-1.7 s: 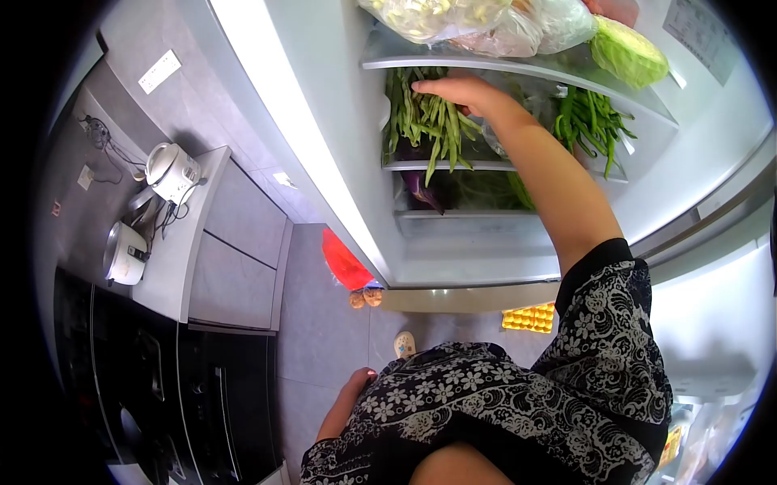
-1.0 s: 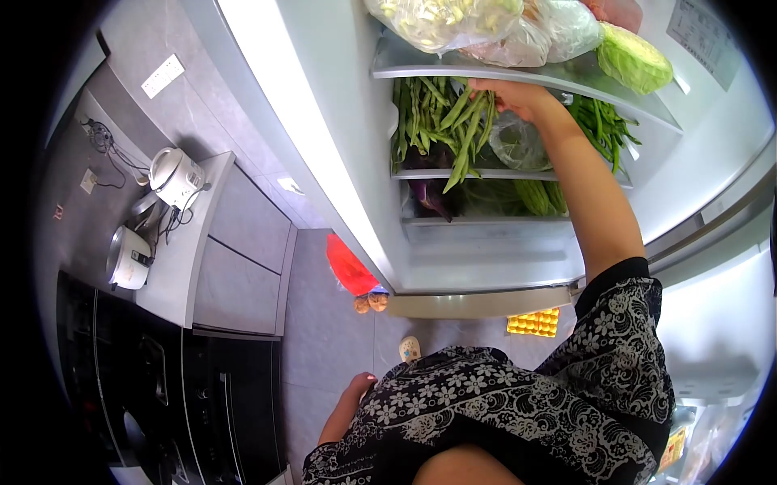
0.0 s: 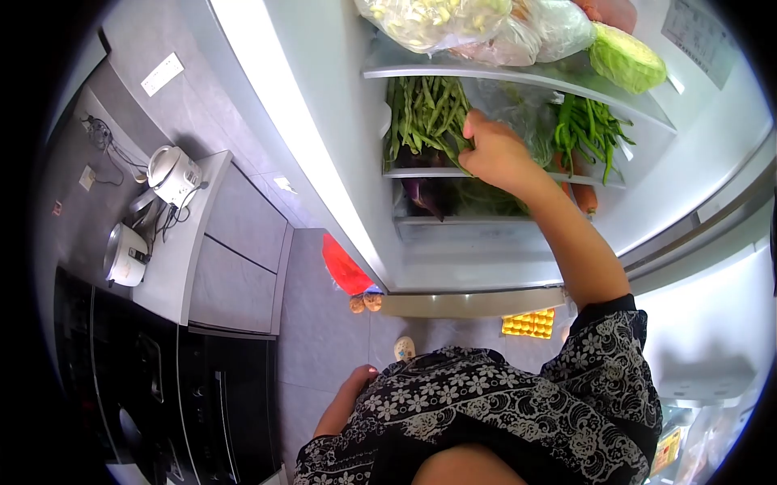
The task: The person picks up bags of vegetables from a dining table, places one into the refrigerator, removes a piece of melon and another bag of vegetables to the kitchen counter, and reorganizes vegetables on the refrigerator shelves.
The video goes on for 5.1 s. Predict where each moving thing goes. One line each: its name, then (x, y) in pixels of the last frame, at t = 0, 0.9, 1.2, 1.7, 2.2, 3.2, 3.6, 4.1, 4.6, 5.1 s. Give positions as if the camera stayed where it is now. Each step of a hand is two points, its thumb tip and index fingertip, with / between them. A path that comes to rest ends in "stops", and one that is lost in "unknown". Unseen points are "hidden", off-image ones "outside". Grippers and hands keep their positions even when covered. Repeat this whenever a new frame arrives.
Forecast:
few green bean pods: (467, 136) (516, 115) (435, 91) hidden hidden hidden hidden hidden hidden hidden
few green bean pods: hidden hidden hidden (484, 133) (474, 139) (542, 117) (493, 109) (462, 97) hidden hidden
clear plastic bag with thin green vegetables: (520, 124) (520, 124) (520, 124) (520, 124) (520, 124) (520, 124) (520, 124) (520, 124) (521, 142) (488, 137)
right hand: (468, 151)/(475, 134) (514, 95)/(510, 90) (425, 89)/(430, 83) (476, 118)/(495, 126) (472, 137)/(484, 132) (551, 118)/(545, 122) (501, 107)/(504, 115) (453, 90)/(470, 94) (491, 77)/(505, 60) (485, 108)/(485, 98)

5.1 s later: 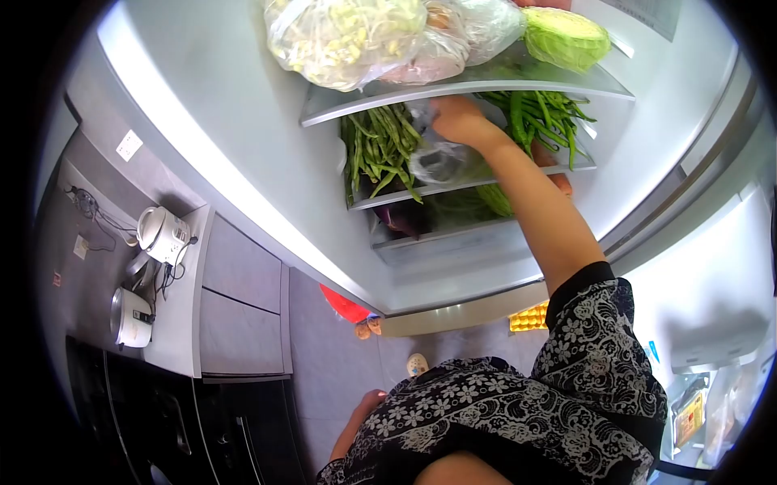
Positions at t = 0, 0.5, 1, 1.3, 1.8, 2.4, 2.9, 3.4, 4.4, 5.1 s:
clear plastic bag with thin green vegetables: (442, 150) (428, 139) stops
whitish plastic bag of pink meat: (490, 24) (490, 24) (490, 24) (490, 24) (490, 24) (506, 20) (482, 15) (495, 27) (460, 9) outside
left hand: (389, 396)/(387, 399) (393, 397)/(391, 398) (417, 405)/(418, 405) (414, 416)/(415, 417) (450, 320)/(447, 299) (495, 39)/(498, 20) (462, 2)/outside (486, 1)/outside outside (586, 9)/(557, 23)
right hand: (437, 122)/(436, 111) (517, 166)/(513, 157) (492, 208)/(498, 181) (498, 206)/(498, 179) (499, 209)/(501, 180) stops

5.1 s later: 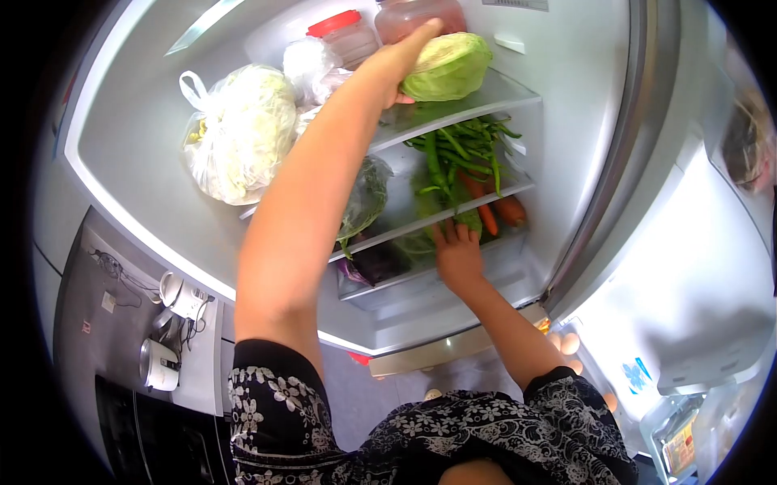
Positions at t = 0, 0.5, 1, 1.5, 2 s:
half green cabbage: (446, 67) (470, 69) (388, 197) (411, 290) (387, 234)
left hand: (439, 29)/(433, 55) (467, 40)/(455, 31) (365, 186)/(362, 172) (395, 279)/(396, 264) (373, 239)/(359, 233)
right hand: (445, 248)/(438, 222) (445, 246)/(437, 223) (446, 248)/(438, 223) (447, 250)/(437, 226) (443, 280)/(438, 264)

